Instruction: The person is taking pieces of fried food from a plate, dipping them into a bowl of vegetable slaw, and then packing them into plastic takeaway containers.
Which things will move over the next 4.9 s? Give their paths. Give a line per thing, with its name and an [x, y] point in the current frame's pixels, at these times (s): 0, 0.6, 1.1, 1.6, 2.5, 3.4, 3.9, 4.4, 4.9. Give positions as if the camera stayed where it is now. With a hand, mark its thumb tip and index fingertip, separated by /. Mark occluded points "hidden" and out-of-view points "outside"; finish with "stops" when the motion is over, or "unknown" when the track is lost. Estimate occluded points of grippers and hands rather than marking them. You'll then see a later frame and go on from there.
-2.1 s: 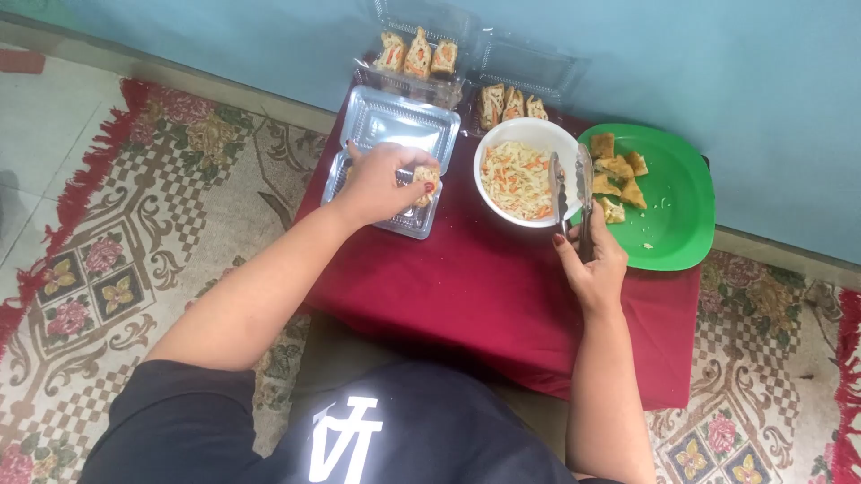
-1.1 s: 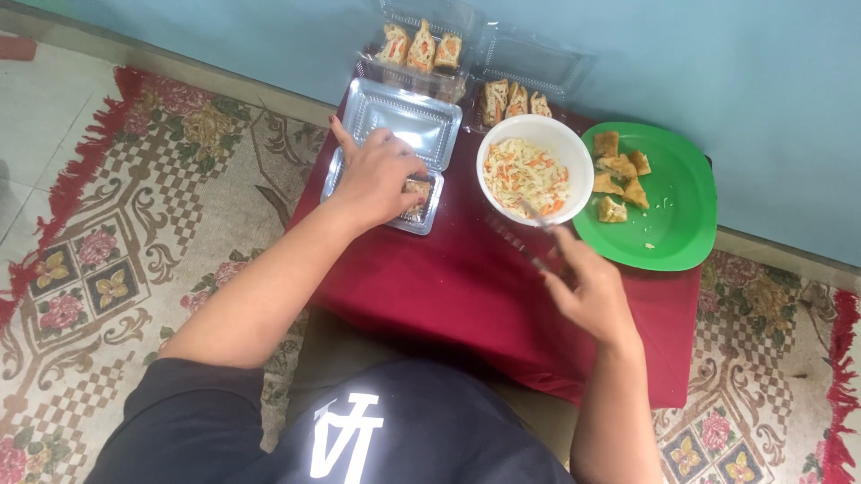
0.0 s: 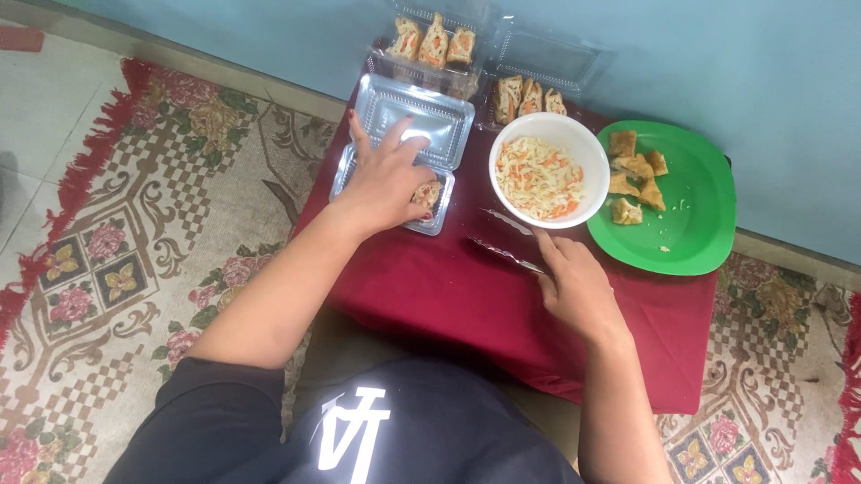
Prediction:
slaw-stuffed fried piece: [426, 196] [428, 181] [532, 162] [536, 185] [538, 187] [537, 191] [531, 179] [449, 178] [425, 196]
left hand: [421, 215]/[425, 183] [431, 194]/[428, 178] [540, 179]/[541, 147] [545, 151]/[540, 163] [529, 187]/[531, 180] [537, 200]/[539, 192] [534, 188]/[533, 177] [444, 184]/[460, 167] [424, 198]/[435, 182]
right hand: [539, 281]/[536, 232] [534, 277]/[536, 232] [554, 220]/[581, 187] [561, 190]/[561, 186] [555, 193]/[558, 175] [552, 196]/[547, 191] [572, 195]/[569, 175] [569, 213]/[571, 194] [557, 223]/[559, 204]

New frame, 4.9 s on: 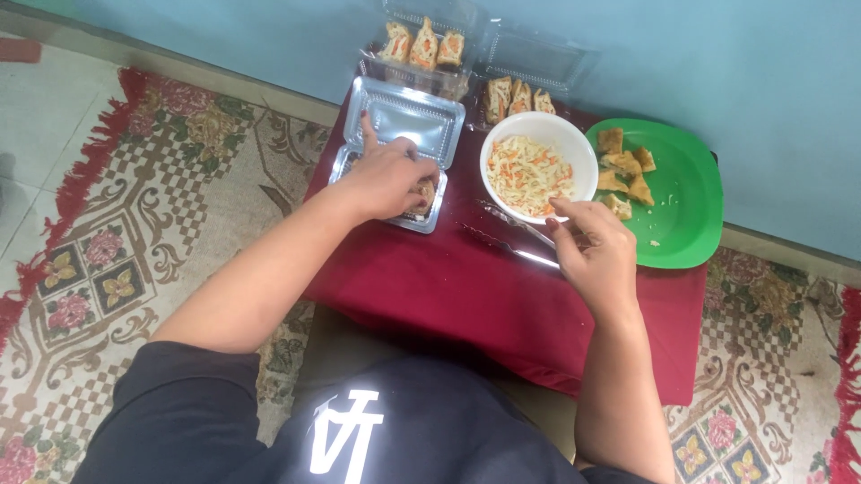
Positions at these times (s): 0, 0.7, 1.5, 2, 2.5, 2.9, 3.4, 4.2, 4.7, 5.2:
metal tongs: [527, 243] [527, 243] [527, 243] [526, 242] [514, 269] stops
left hand: [420, 198]/[430, 182] [417, 207]/[431, 181] [407, 104]/[409, 89] [407, 95]/[408, 82] [403, 92]/[403, 101] [400, 90]/[403, 98] [398, 151]/[383, 147] [368, 195]/[331, 143] [351, 162]/[335, 158] [332, 178]/[332, 161]
right hand: [551, 220]/[553, 202] [571, 229]/[571, 210] [575, 246]/[574, 222] [529, 277]/[539, 250] [533, 294]/[517, 259] [536, 270]/[533, 227] [536, 245]/[531, 225] [471, 239]/[457, 205] [442, 214]/[445, 177] [452, 155]/[443, 144]

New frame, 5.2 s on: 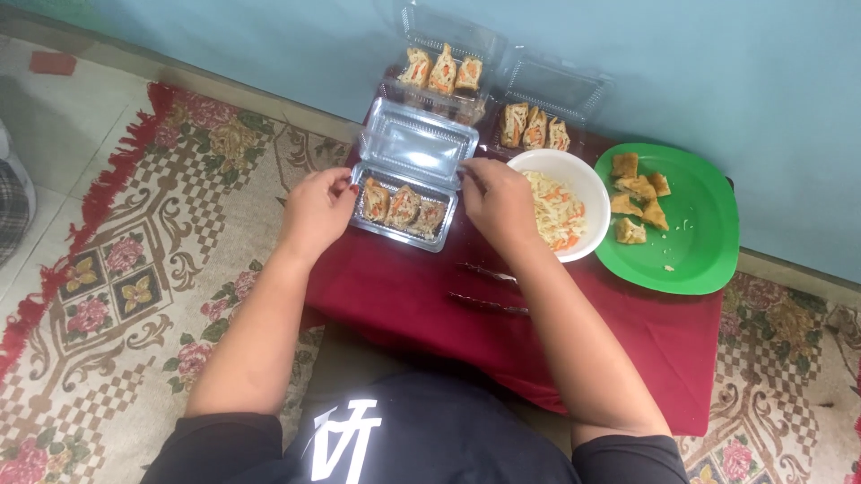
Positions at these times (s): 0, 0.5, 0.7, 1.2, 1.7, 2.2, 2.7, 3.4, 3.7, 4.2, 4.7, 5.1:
slaw-stuffed fried piece: [430, 216] [430, 216] [430, 216] [429, 217] [433, 214] [433, 208] [467, 202] [556, 234] [561, 255] [579, 244] [582, 229] [582, 258]
clear plastic clamshell container with food: [410, 175] [413, 178] [415, 176] [410, 176] [414, 172] [413, 171] [438, 162] [519, 213] [530, 229] [539, 227] [540, 217] [541, 239]
left hand: [350, 195]/[350, 178] [367, 162]/[366, 147] [370, 160]/[368, 149] [369, 142]/[366, 145] [371, 140]/[368, 146] [367, 133]/[365, 137] [387, 132]/[392, 131] [477, 198]/[486, 163] [498, 208]/[503, 175] [469, 204]/[529, 151] [513, 221]/[515, 167] [514, 239]/[519, 196]
right hand: [467, 176]/[459, 165] [478, 171]/[470, 165] [476, 173]/[470, 168] [455, 187]/[463, 168] [457, 202]/[461, 163] [453, 208]/[463, 157] [490, 202]/[499, 151] [577, 234]/[590, 185] [651, 200]/[583, 212] [577, 240]/[581, 190] [575, 235]/[589, 180] [547, 229]/[548, 213]

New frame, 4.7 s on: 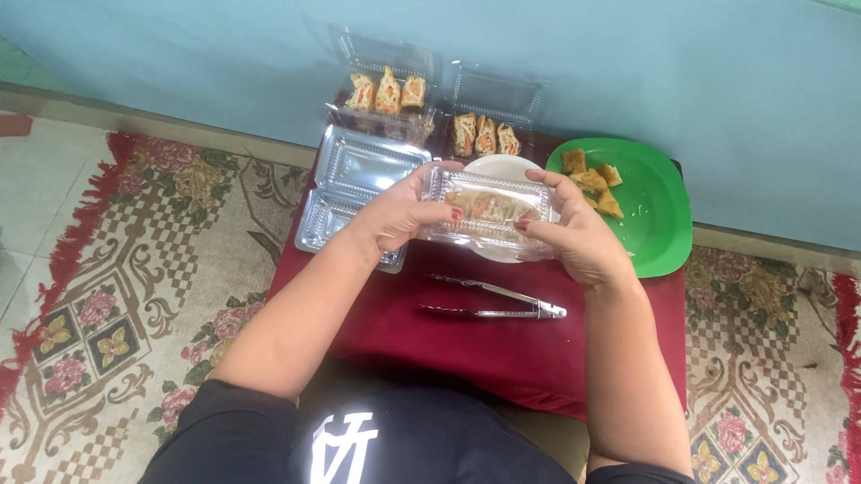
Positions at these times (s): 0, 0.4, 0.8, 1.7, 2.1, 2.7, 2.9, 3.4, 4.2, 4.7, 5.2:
slaw-stuffed fried piece: [522, 219] [527, 247] [521, 245] [504, 75] [546, 76] [533, 114] [531, 115] [530, 110] [522, 113] [523, 116] [511, 120]
clear plastic clamshell container with food: [488, 212] [492, 234] [492, 237] [462, 77] [511, 77] [508, 113] [508, 114] [504, 106] [495, 104] [497, 101] [489, 90]
left hand: [462, 219]/[460, 167] [466, 236]/[468, 194] [462, 234]/[461, 196] [426, 77]/[416, 57] [483, 66]/[469, 67] [493, 96]/[465, 101] [488, 96]/[456, 105] [475, 92]/[442, 96] [474, 147]/[476, 160] stops
right hand: [522, 226]/[529, 171] [495, 223]/[496, 207] [565, 153]/[556, 147] [555, 90]/[554, 86] [535, 141]/[549, 94] [539, 140]/[562, 87] [532, 138]/[541, 93] [525, 131]/[539, 100] [526, 145]/[549, 79] [542, 152]/[558, 86] [539, 148]/[548, 80]

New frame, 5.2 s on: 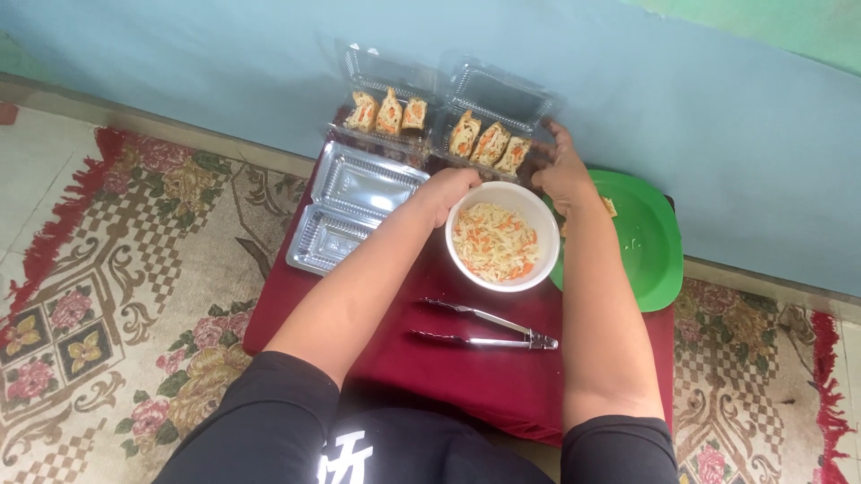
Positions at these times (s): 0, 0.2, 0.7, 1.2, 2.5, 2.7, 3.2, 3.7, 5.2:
stack of empty clear clamshell containers: [355, 211] [355, 211] [355, 211] [355, 211] [355, 211] [355, 211] [370, 221] [363, 223] [375, 220]
left hand: [482, 180]/[482, 188] [479, 180]/[480, 189] [483, 168]/[482, 182] [489, 171]/[484, 189] [488, 183]/[485, 187] [483, 183]/[485, 188] [345, 161]/[325, 130] [323, 194]/[324, 173] [348, 165]/[332, 139]
right hand: [539, 183]/[551, 120] [541, 188]/[557, 121] [531, 171]/[553, 129] [539, 160]/[556, 127] [550, 113]/[566, 97] [552, 118]/[572, 98] [542, 242]/[561, 206] [552, 260]/[554, 216] [492, 359]/[490, 311]

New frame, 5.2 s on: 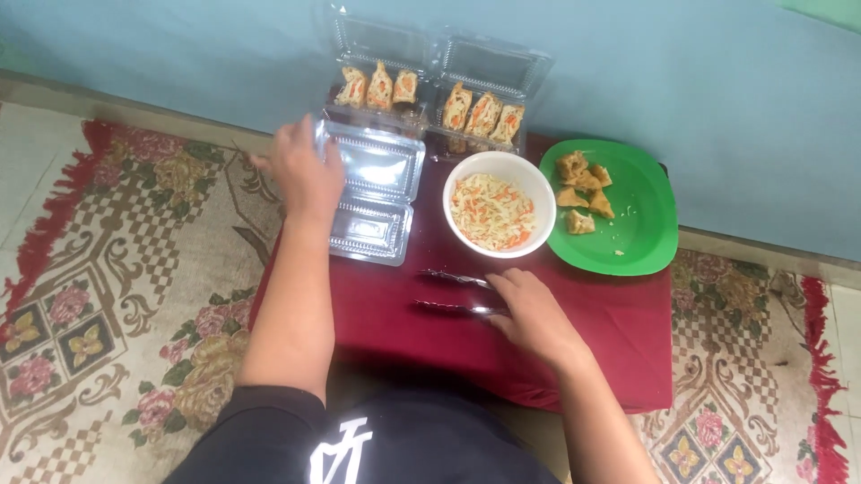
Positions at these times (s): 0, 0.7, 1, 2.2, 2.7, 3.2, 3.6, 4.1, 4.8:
metal tongs: [479, 296] [599, 232] [641, 171] [633, 219] [639, 217] [609, 192] [545, 204] [541, 192] [522, 197]
stack of empty clear clamshell containers: [366, 194] [365, 192] [369, 194] [350, 187] stops
triangular fried tofu piece: [601, 206] [601, 206] [601, 206] [601, 206] [600, 195] [546, 148] [482, 177] [456, 149] [470, 160]
left hand: [335, 142]/[316, 116] [319, 147]/[315, 135] [327, 151]/[317, 135] [468, 175]/[473, 159] [472, 178]/[479, 164] [479, 189]/[479, 149] [476, 187]/[483, 155] [459, 166]/[447, 136] [471, 180]/[458, 157]
right hand: [493, 325]/[488, 279] [607, 270]/[611, 222] [639, 208]/[669, 175] [637, 247]/[654, 228] [644, 242]/[656, 228] [616, 219]/[629, 192] [558, 220]/[567, 198] [547, 213]/[560, 194] [534, 220]/[544, 199]

